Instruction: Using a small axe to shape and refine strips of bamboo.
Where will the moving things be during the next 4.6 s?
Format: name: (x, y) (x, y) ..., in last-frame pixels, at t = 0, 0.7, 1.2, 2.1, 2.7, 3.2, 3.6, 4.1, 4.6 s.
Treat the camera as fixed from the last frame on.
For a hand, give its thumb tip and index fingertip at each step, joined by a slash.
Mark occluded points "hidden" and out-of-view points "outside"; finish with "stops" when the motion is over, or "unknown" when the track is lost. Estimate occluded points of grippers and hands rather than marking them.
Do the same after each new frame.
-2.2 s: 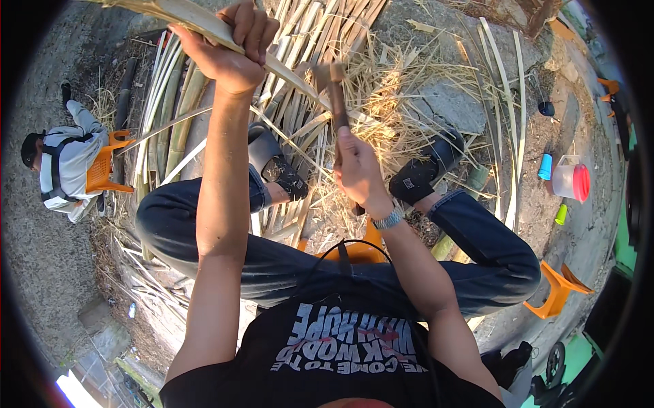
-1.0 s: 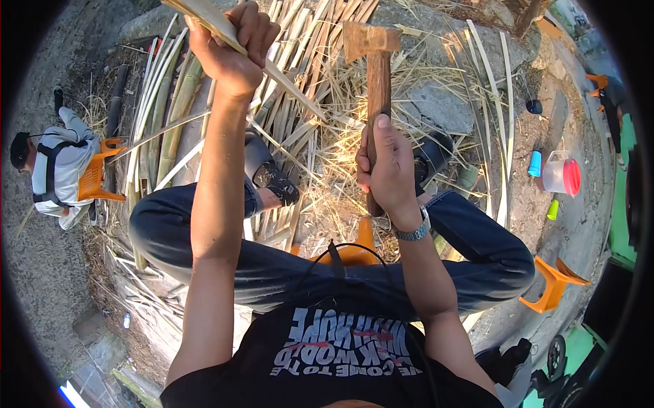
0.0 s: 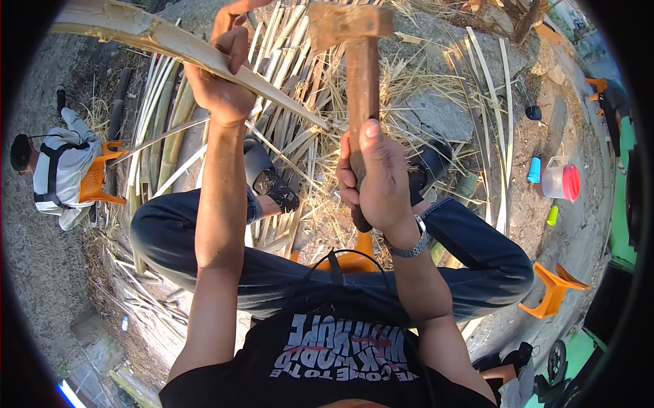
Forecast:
small axe with wooden handle: (362, 94) (349, 146) (330, 79) (369, 78) (382, 96) (347, 133) (362, 123) (375, 105) (391, 117)
split bamboo strip with green back: (215, 61) (211, 77) (206, 97) (218, 62) (223, 45) (262, 39) (280, 33) (258, 50) (234, 60)
left hand: (173, 54)/(231, 64) (180, 73)/(228, 79) (163, 75)/(236, 105) (197, 70)/(251, 83) (202, 51)/(250, 62) (242, 25)/(249, 27) (253, 14)/(250, 21) (214, 26)/(240, 22) (169, 51)/(225, 49)
right hand: (369, 118)/(342, 156) (345, 142)/(357, 170) (307, 119)/(320, 97) (317, 115)/(345, 104) (353, 123)/(372, 123) (365, 152)/(349, 181) (360, 159)/(343, 185) (372, 142)/(346, 164) (389, 133)/(364, 156)

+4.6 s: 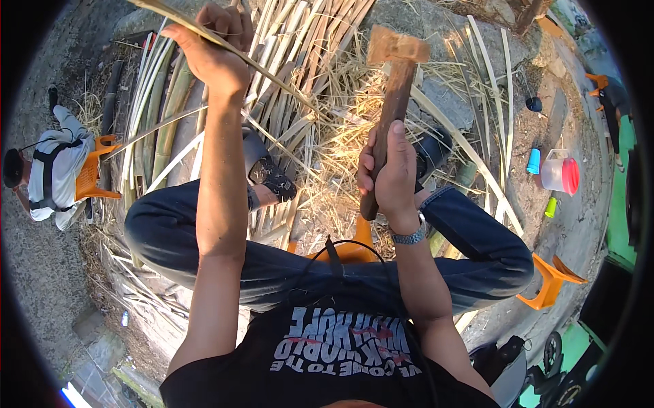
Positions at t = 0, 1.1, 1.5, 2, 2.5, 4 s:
small axe with wooden handle: (394, 105) (336, 147) (353, 121) (405, 101) (446, 88) hidden
split bamboo strip with green back: (227, 46) (232, 44) (217, 36) (137, 29) (200, 68) hidden
long pale split bamboo strip: (472, 155) (472, 155) (472, 155) (472, 155) (472, 155) outside
left hand: (155, 39)/(217, 35) outside/(211, 17) (178, 8)/outside unknown
right hand: (393, 122)/(366, 146) (338, 141)/(340, 165) (342, 137)/(353, 142) (384, 116)/(394, 121) (449, 109)/(453, 105) unknown

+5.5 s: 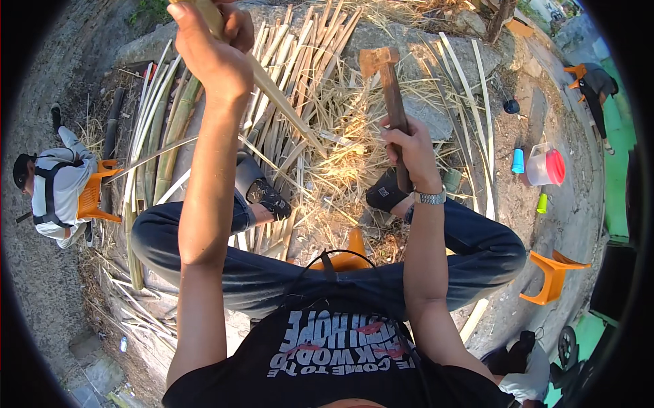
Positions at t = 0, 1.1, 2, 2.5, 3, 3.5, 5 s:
small axe with wooden handle: (393, 105) (438, 110) (364, 129) (344, 118) (329, 131) (341, 126) (443, 113)
long pale split bamboo strip: (233, 51) (232, 55) (218, 78) (206, 83) (206, 93) (205, 88) (222, 82)
left hand: (163, 12)/outside (127, 34)/(192, 10) (134, 55)/(201, 51) (149, 90)/(217, 82) (144, 82)/(195, 78) (149, 84)/(204, 81) (171, 65)/(221, 72)
right hand: (388, 122)/(385, 125) (439, 115)/(450, 117) (361, 139)/(346, 168) (347, 122)/(341, 153) (328, 134)/(324, 162) (339, 137)/(333, 165) (443, 109)/(451, 108)

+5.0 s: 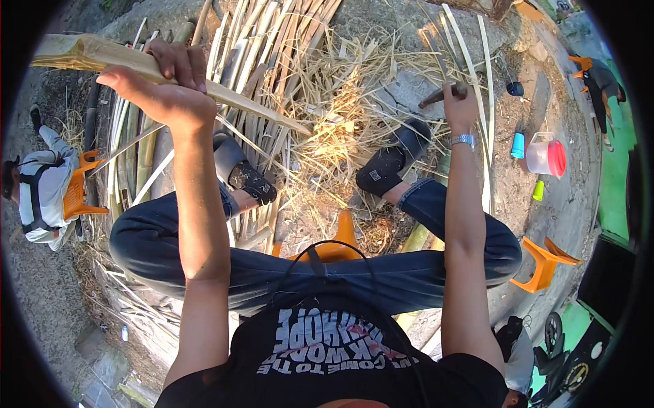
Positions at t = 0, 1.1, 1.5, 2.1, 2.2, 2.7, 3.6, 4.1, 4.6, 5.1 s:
small axe with wooden handle: (446, 94) (442, 103) (447, 113) (422, 90) (401, 87) (371, 109) (343, 138) (342, 131) (334, 136) (330, 135)
long pale split bamboo strip: (179, 76) (202, 60) (170, 80) (186, 70) (184, 76) (182, 85) (175, 83) (200, 78) (202, 86) (212, 75)
left hand: (102, 81)/(175, 66) (117, 59)/(188, 52) (94, 94)/(164, 75) (112, 88)/(191, 67) (112, 92)/(195, 64) (103, 97)/(185, 74) (110, 84)/(175, 68) (146, 45)/(198, 64) (132, 53)/(186, 60) (135, 6)/(167, 34)
right hand: (446, 89)/(454, 88) (442, 87)/(450, 92) (465, 106)/(478, 108) (415, 102)/(407, 112) (422, 99)/(391, 115) (379, 125)/(354, 150) (353, 158)/(329, 182) (336, 159)/(324, 179) (335, 157)/(322, 178) (324, 148)/(314, 169)

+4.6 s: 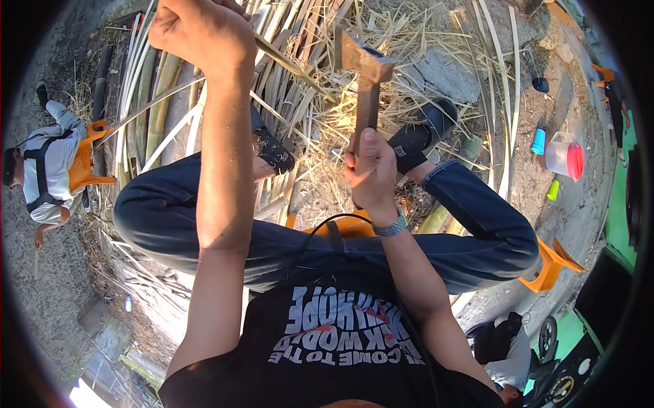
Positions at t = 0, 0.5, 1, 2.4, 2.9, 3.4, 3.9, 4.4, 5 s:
small axe with wooden handle: (367, 105) (360, 104) (352, 83) (366, 107) (425, 18) (527, 20) (462, 16) (435, 89) (365, 96)
long pale split bamboo strip: (235, 29) (242, 25) (266, 10) (120, 79) (256, 8) outside outside outside outside
left hand: outside/(216, 4) outside outside (25, 169)/(62, 107) (198, 2)/outside (390, 14)/(385, 31) outside unknown
right hand: (368, 127)/(350, 148) (354, 117)/(340, 139) (354, 97)/(345, 120) (352, 105)/(352, 122) outside/(401, 2) outside outside (418, 92)/(418, 103) (361, 113)/(350, 139)

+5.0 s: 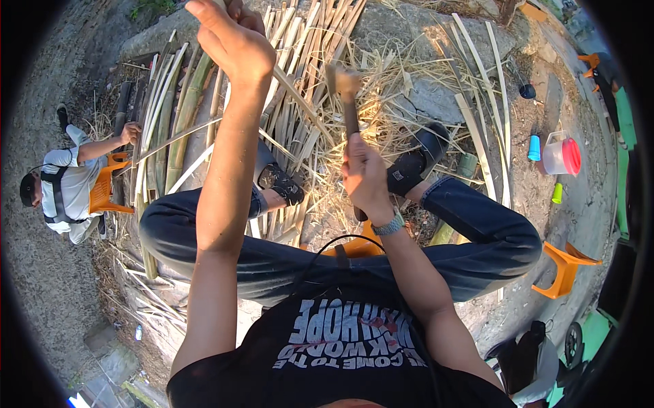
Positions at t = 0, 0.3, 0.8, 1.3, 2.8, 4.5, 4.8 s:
small axe with wooden handle: (352, 124) (358, 111) (350, 136) (348, 168) (332, 146) (354, 143) (368, 119)
long pale split bamboo strip: (250, 46) (231, 63) (249, 63) (259, 59) (210, 74) (221, 67) (218, 72)
left hand: (189, 5)/(241, 11) (158, 40)/(210, 33) (166, 35)/(223, 33) (173, 40)/(232, 31) (136, 66)/(189, 55) (140, 65)/(214, 45) (151, 59)/(202, 41)
right hand: (349, 138)/(344, 163) (358, 131)/(351, 160) (343, 153)/(343, 175) (342, 163)/(347, 187) (335, 151)/(335, 175) (355, 145)/(353, 170) (377, 129)/(365, 162)

